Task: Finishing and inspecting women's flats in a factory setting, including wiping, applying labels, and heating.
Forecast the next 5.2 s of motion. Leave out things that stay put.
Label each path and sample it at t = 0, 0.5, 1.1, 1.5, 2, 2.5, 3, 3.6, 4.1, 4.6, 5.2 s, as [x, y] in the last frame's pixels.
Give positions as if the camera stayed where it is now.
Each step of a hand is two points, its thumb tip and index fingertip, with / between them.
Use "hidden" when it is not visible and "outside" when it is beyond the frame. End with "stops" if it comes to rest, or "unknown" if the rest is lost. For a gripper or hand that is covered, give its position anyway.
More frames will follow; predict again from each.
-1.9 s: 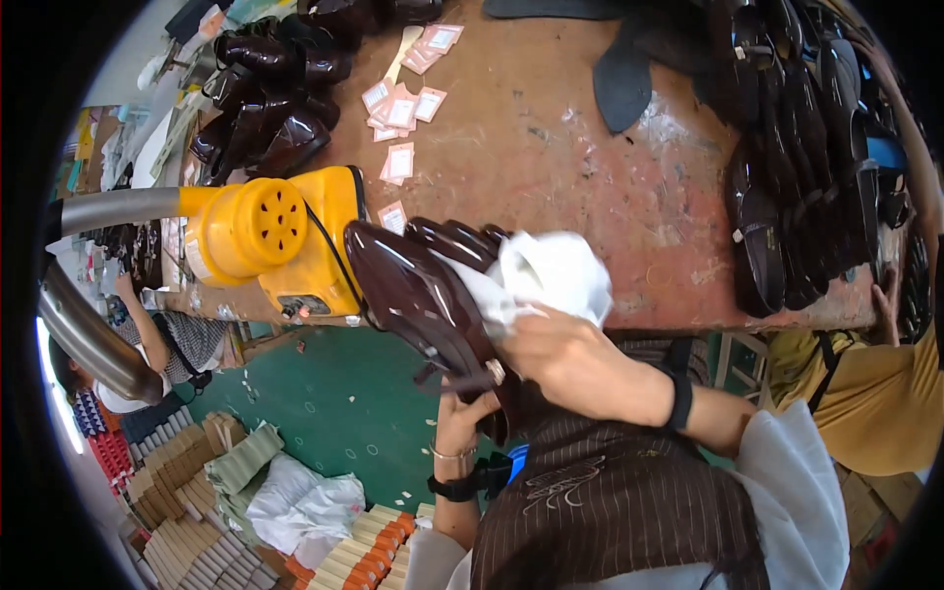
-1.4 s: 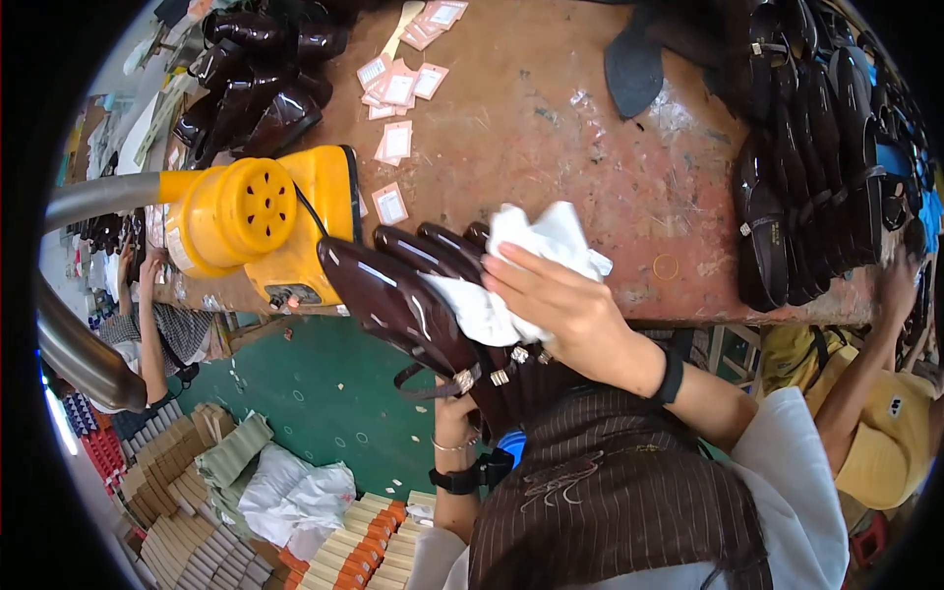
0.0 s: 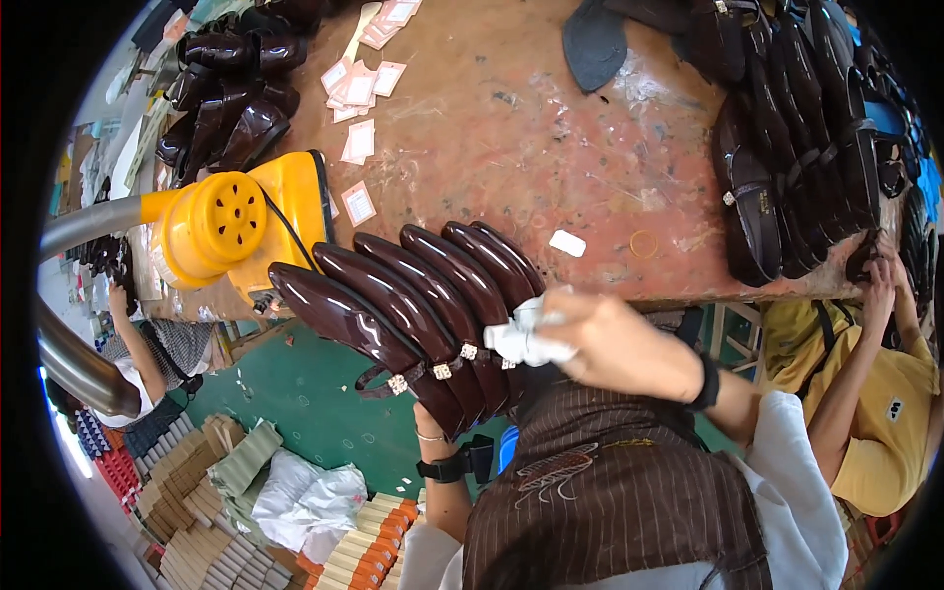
white wiping cloth: [528, 335] [553, 288] [629, 18] [624, 6] stops
stack of glossy burgundy strap flats: [390, 326] [386, 330] [392, 323] [399, 197] [470, 127] [419, 97] [651, 180] [572, 144] stops
stack of glossy burgundy strap flats: [481, 303] [475, 307] [490, 300] [534, 212] [543, 196] [543, 196] [543, 196] [505, 207] [473, 187] stops
small pink and white hang tag: [358, 204] [358, 204] [358, 204] [358, 204] [358, 204] [358, 204] [358, 204] [358, 204] [358, 204] [365, 203] [437, 288]
thin plastic tag fastener: hidden hidden hidden [607, 183] [629, 174] [663, 160] hidden hidden hidden [633, 208] [474, 282]
right hand: [562, 334]/[534, 322] [570, 328]/[542, 309] [690, 31]/outside [635, 196]/[641, 190] [679, 175]/[672, 166] [694, 212]/[691, 179] [736, 227]/[732, 230] [664, 242]/[665, 249] [680, 188]/[674, 191] [643, 217]/[650, 214] [499, 293]/[507, 284]

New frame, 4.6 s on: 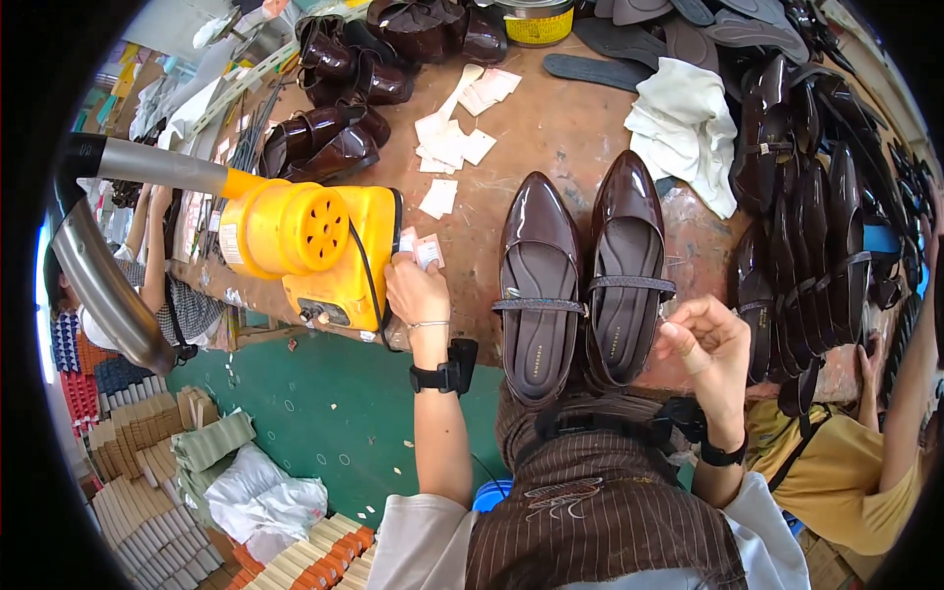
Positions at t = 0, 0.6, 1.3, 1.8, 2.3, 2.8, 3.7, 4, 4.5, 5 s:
stack of glossy burgundy strap flats: [625, 268] [625, 268] [625, 268] [629, 255] [621, 255] [619, 253] [617, 254] [622, 249] [630, 268] [630, 268]
small pink and white hang tag: [428, 252] [510, 350] [619, 374] hidden hidden hidden hidden hidden hidden [651, 301]
thin plastic tag fastener: [659, 317] [539, 354] hidden hidden hidden hidden hidden hidden [623, 278] [625, 269]
left hand: [432, 265]/[413, 263] [496, 362]/[483, 346] [583, 406]/[594, 377] [587, 306]/[584, 289] [575, 302]/[596, 257] [573, 275]/[585, 251] [575, 276]/[585, 257] [575, 275]/[584, 255] [589, 272]/[594, 257] [604, 259]/[606, 262]
right hand: [665, 326]/[671, 324] [557, 365]/[563, 360] [654, 353]/[647, 348] [620, 287]/[624, 287] [604, 294]/[610, 294] [607, 290]/[612, 287] [603, 290]/[608, 290] [603, 280]/[608, 284] [639, 292]/[640, 283] [649, 287]/[639, 275]

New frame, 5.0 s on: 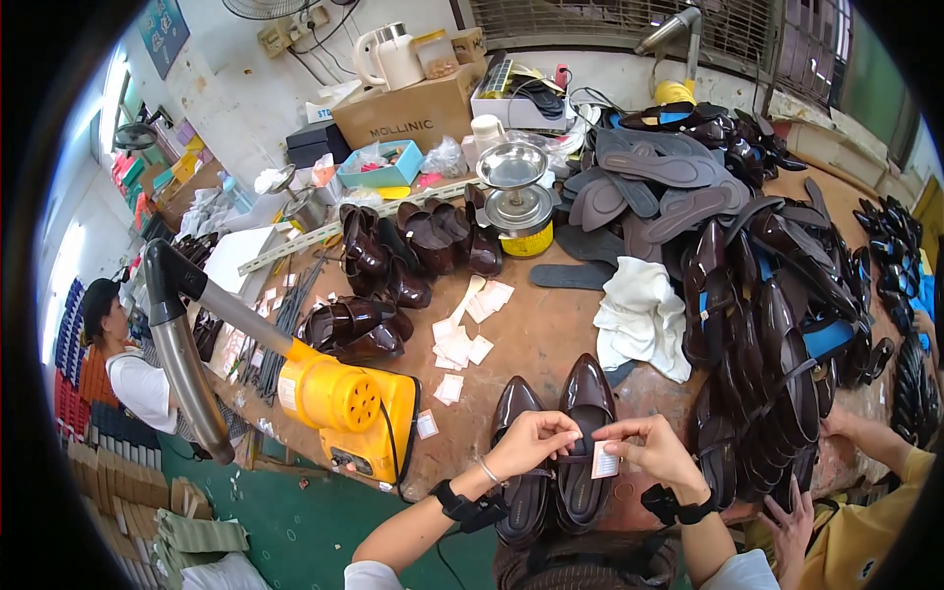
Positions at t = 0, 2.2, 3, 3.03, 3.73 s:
glossy burgundy flat shoe: [369, 342] [354, 311] hidden hidden hidden
bunch of glossy burgundy flats: [448, 237] [448, 237] [433, 230] [432, 230] [375, 248]
left hand: [571, 433]/[575, 435] [358, 328]/[353, 334] [464, 265]/[446, 229] [452, 263]/[435, 229] [456, 246]/[438, 234]
right hand: [603, 451]/[596, 443] [641, 439]/[646, 435] [648, 441]/[652, 438] [649, 441]/[653, 438] [654, 434]/[651, 435]

